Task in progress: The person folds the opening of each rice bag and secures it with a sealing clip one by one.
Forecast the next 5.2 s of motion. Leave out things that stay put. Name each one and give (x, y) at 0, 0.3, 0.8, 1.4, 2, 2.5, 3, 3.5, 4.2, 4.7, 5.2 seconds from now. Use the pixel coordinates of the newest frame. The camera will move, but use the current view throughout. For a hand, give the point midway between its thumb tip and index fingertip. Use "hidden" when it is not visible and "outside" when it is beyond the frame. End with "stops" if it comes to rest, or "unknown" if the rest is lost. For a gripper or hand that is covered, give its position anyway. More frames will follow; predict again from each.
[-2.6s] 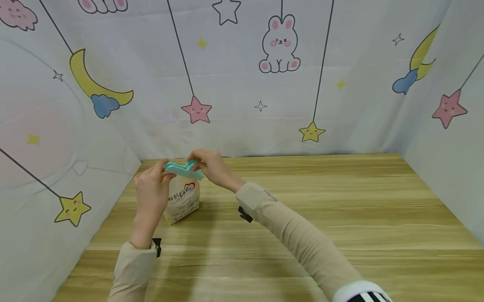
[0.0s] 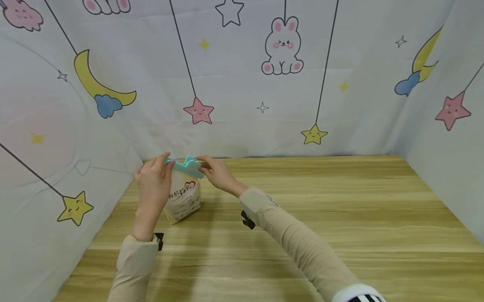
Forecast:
left hand: (170, 157) (171, 158) (170, 159) (169, 159) (170, 159) (168, 157) (168, 156) (169, 157) (162, 152) stops
right hand: (195, 163) (196, 171) (193, 172) (194, 173) (194, 172) (193, 171) (196, 172) (198, 174) (217, 180) (233, 191) (246, 194)

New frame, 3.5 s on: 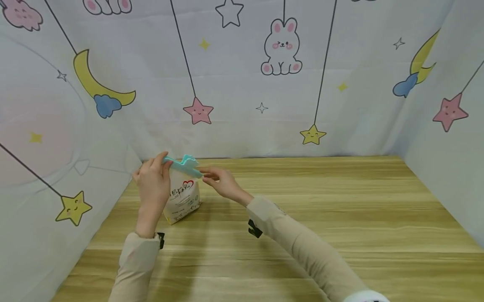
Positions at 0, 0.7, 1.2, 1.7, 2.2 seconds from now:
left hand: (168, 157) (162, 151) (160, 149) (162, 149) (174, 154)
right hand: (198, 174) (216, 180) (232, 191) (245, 194) (260, 198)

